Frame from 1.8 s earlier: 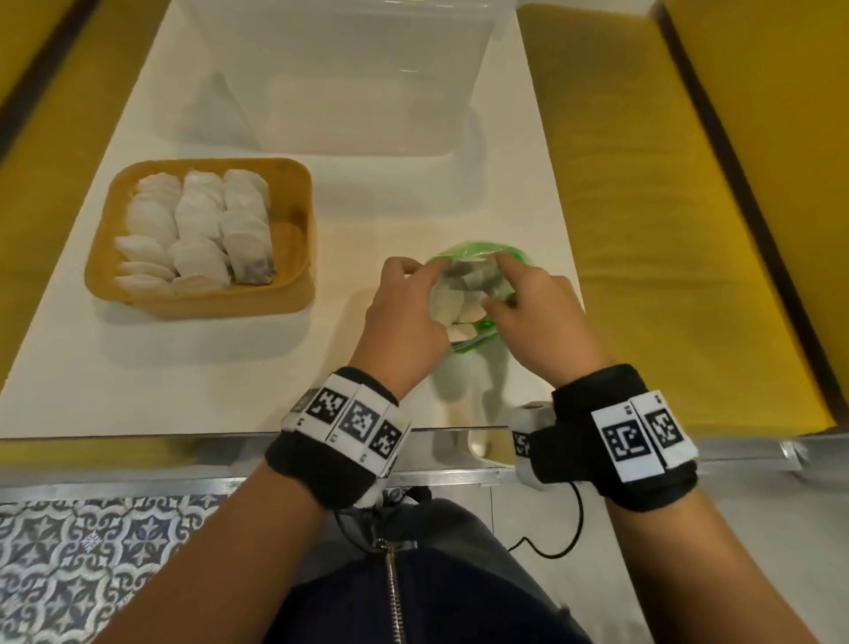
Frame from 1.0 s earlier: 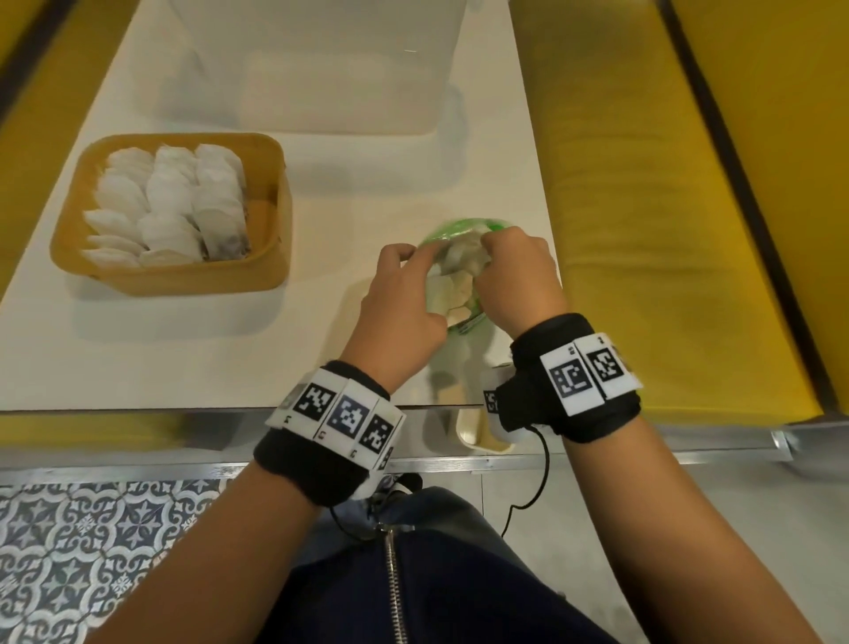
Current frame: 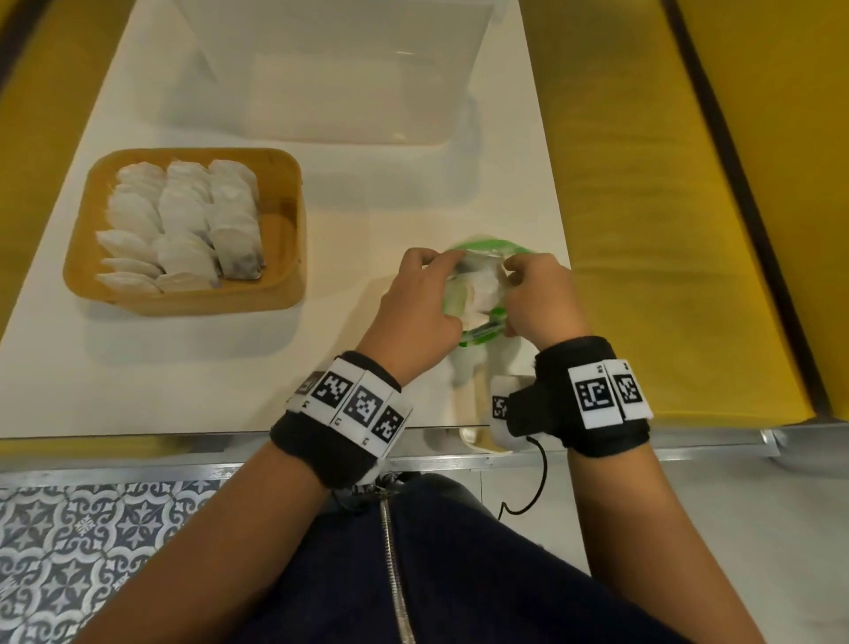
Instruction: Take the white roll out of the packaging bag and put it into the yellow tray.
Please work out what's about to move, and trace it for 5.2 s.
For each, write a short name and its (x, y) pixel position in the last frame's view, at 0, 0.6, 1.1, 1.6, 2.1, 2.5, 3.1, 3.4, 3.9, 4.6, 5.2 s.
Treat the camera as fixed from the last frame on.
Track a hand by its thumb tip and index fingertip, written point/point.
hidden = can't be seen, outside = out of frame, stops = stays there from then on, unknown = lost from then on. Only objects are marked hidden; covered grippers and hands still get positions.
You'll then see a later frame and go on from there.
green and clear packaging bag: (482, 292) (475, 292) (467, 283) (450, 278) (426, 264) stops
bunch of white rolls: (483, 284) (486, 278) (492, 268) (497, 256) (437, 200) (340, 204) (211, 186) (185, 198) (128, 203) (115, 210) (133, 207)
left hand: (447, 317)/(464, 255) (445, 310)/(458, 246) (435, 302)/(443, 239) (421, 300)/(429, 238) (463, 232)/(456, 157) (357, 204)/(362, 172) (201, 160)/(233, 151) (177, 178)/(197, 155) (117, 183)/(132, 164) (133, 223)/(141, 178) (98, 191)/(137, 171)
right hand: (515, 287)/(502, 268) (486, 295)/(483, 289) (486, 272)/(492, 273) (504, 251)/(507, 248) (446, 201)/(438, 201) (375, 199)/(376, 178) (223, 192)/(230, 162) (216, 170)/(213, 163) (194, 180)/(165, 171) (116, 189)/(144, 177) (173, 181)/(153, 172)

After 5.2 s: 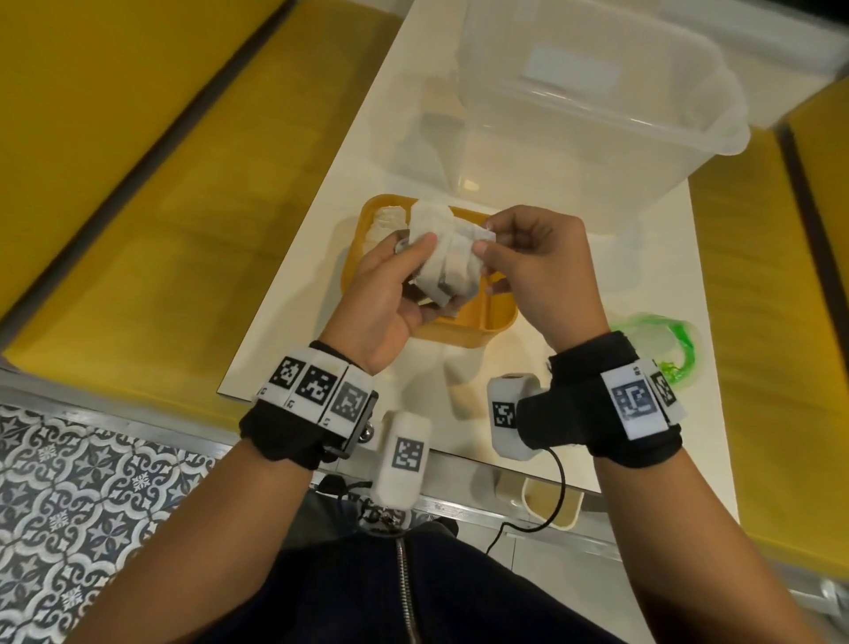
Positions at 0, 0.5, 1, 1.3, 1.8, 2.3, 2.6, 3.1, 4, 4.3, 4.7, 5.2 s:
bunch of white rolls: (443, 255) (437, 253) (424, 252) (423, 250) (330, 224) (306, 236) (310, 232) (348, 252) (397, 265) (389, 263) (389, 261) (361, 258)
white roll: hidden hidden hidden hidden (473, 265) (448, 302) stops
white roll: hidden hidden hidden hidden hidden hidden hidden hidden hidden (456, 267) (470, 236) (486, 245)
left hand: (433, 241)/(444, 227) (441, 257)/(429, 220) (440, 257)/(427, 223) (459, 263)/(442, 234) (367, 219)/(365, 216) (340, 229)/(337, 226) (344, 227)/(342, 223) (357, 259)/(370, 239) (419, 274)/(424, 254) (399, 264)/(416, 251) (399, 263)/(403, 251) (371, 264)/(373, 251)
right hand: (480, 244)/(479, 237) (494, 271)/(502, 266) (470, 255)/(473, 233) (476, 251)/(476, 238) (478, 256)/(489, 260) (452, 298)/(451, 289) (446, 283)/(450, 279) (441, 288)/(447, 281) (424, 264)/(422, 249) (464, 250)/(460, 242) (475, 216)/(474, 212) (502, 211)/(492, 210)

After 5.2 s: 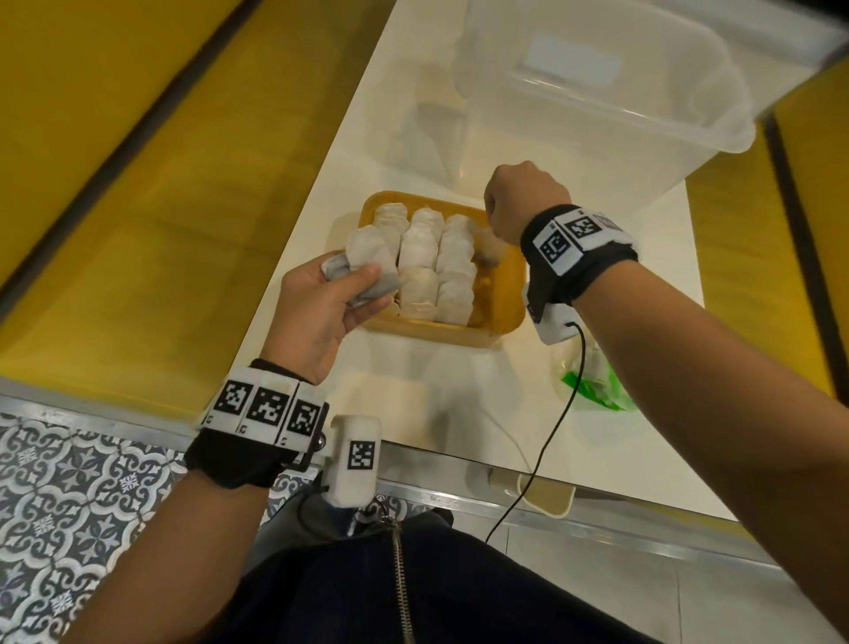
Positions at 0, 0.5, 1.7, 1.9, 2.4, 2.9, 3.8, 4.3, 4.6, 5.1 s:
bunch of white rolls: (366, 260) (403, 258) (420, 266) (429, 263) (487, 263) (435, 269) (451, 280) (500, 248) (490, 247) (487, 249)
left hand: (377, 267)/(379, 253) (403, 274)/(409, 253) (398, 252)/(401, 234) (405, 257)/(415, 235) (413, 272)/(395, 219) (426, 259)/(446, 256) (451, 284)/(468, 263) (374, 267)/(372, 226) (368, 261)/(354, 223) (363, 273)/(384, 244)
right hand: (506, 208)/(495, 206) (454, 201)/(454, 201) (438, 254)/(439, 255) (450, 250)/(450, 255) (496, 240)/(490, 237) (506, 219)/(495, 215) (444, 253)/(443, 227) (506, 225)/(501, 218) (499, 226)/(492, 219) (498, 216)/(488, 213)

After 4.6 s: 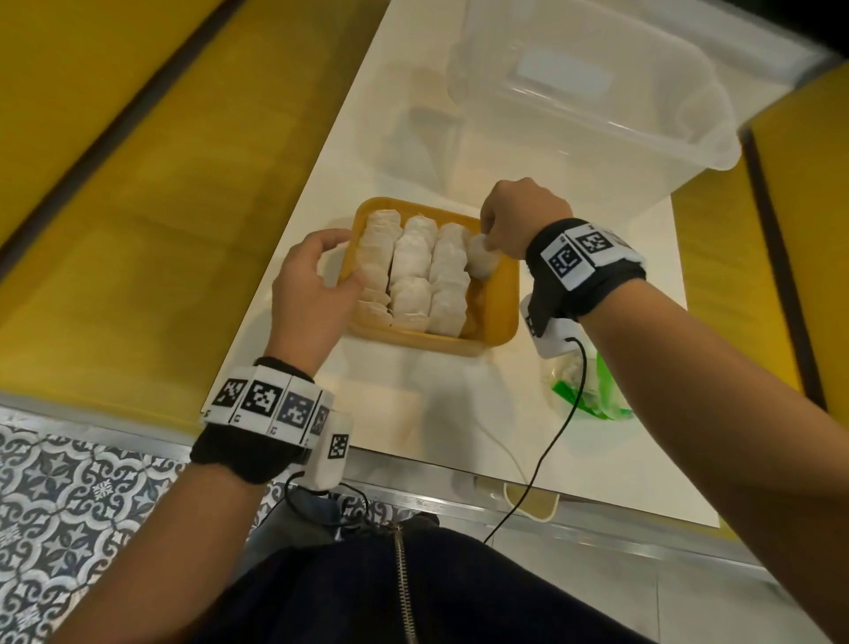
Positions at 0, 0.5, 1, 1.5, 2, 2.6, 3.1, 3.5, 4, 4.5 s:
green and clear packaging bag: (590, 385) (590, 385) (590, 385) (590, 385) (619, 375) (659, 432) (607, 389) (608, 384) (623, 386) (623, 378)
bunch of white rolls: hidden hidden hidden hidden hidden (679, 385) (565, 362) (578, 376) (555, 356) (579, 340)
left hand: (361, 270)/(348, 231) (356, 281)/(379, 253) (335, 268)/(343, 231) (633, 380)/(661, 381) (600, 396)/(611, 342) (710, 427)/(704, 345) (599, 348)/(591, 354) (600, 392)/(599, 397) (590, 350)/(582, 357) (575, 296)/(611, 321)
right hand: (492, 235)/(485, 228) (492, 226)/(482, 222) (610, 229)/(613, 227) (709, 367)/(701, 367) (618, 383)/(617, 383) (675, 386)/(678, 380) (640, 368)/(611, 353) (578, 373)/(579, 355) (649, 354)/(641, 347) (670, 340)/(684, 333)

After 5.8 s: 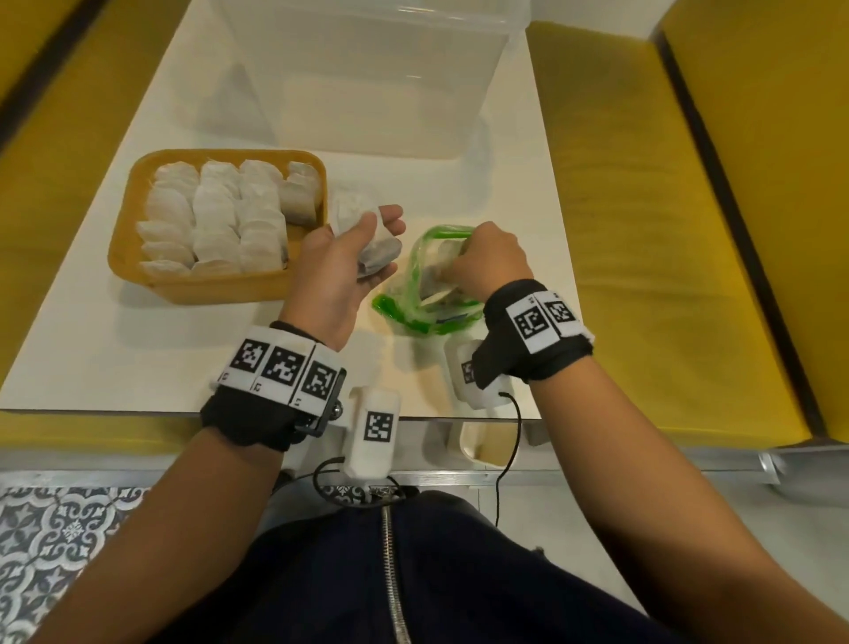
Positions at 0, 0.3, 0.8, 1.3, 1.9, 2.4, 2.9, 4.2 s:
bunch of white rolls: (363, 232) (348, 235) (394, 260) (299, 235) (225, 222) (170, 239) (152, 196) (122, 180)
white roll: hidden hidden hidden hidden (272, 190) (203, 242) (220, 164) (192, 196)
left hand: (372, 215)/(400, 211) (361, 221)/(379, 213) (384, 188)/(436, 219) (324, 250)/(336, 229) (227, 232)/(241, 211) (206, 226)/(230, 202) (143, 179)/(174, 168) (148, 154)/(167, 166)
right hand: (435, 271)/(463, 257) (459, 255)/(480, 254) (402, 236)/(412, 230) (315, 219)/(323, 205) (277, 163)/(279, 168) (206, 225)/(199, 214) (247, 172)/(244, 159) (190, 175)/(182, 166)

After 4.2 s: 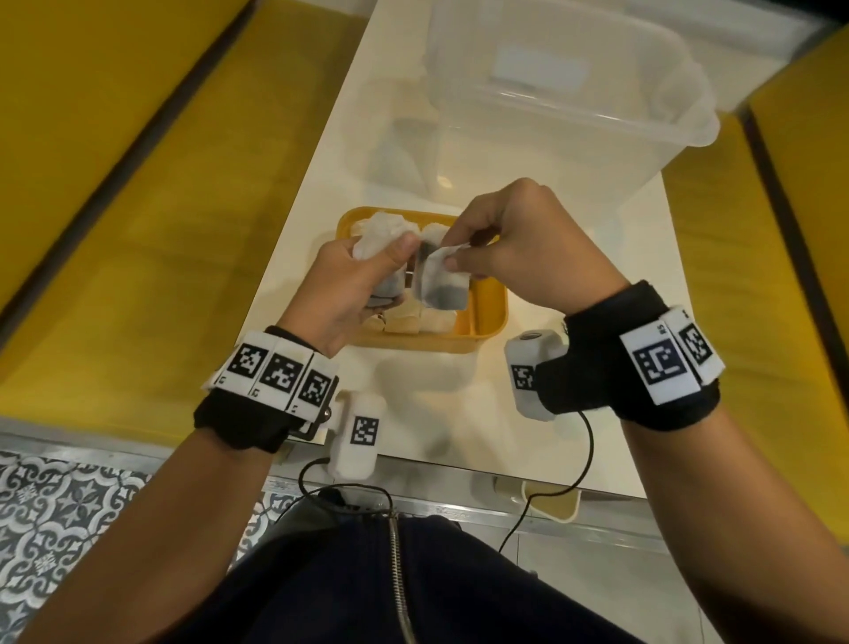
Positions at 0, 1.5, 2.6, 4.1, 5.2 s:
bunch of white rolls: (383, 252) (386, 277) (293, 257) (397, 266) (411, 258)
white roll: (443, 275) (450, 296) (477, 273) (462, 283) hidden
left hand: (413, 235)/(420, 244) (420, 270)/(422, 257) (331, 251)/(326, 241) (404, 271)/(415, 259) (408, 248)/(426, 236)
right hand: (447, 257)/(441, 248) (455, 287)/(472, 275) (482, 251)/(472, 243) (418, 253)/(425, 239) (426, 254)/(437, 248)

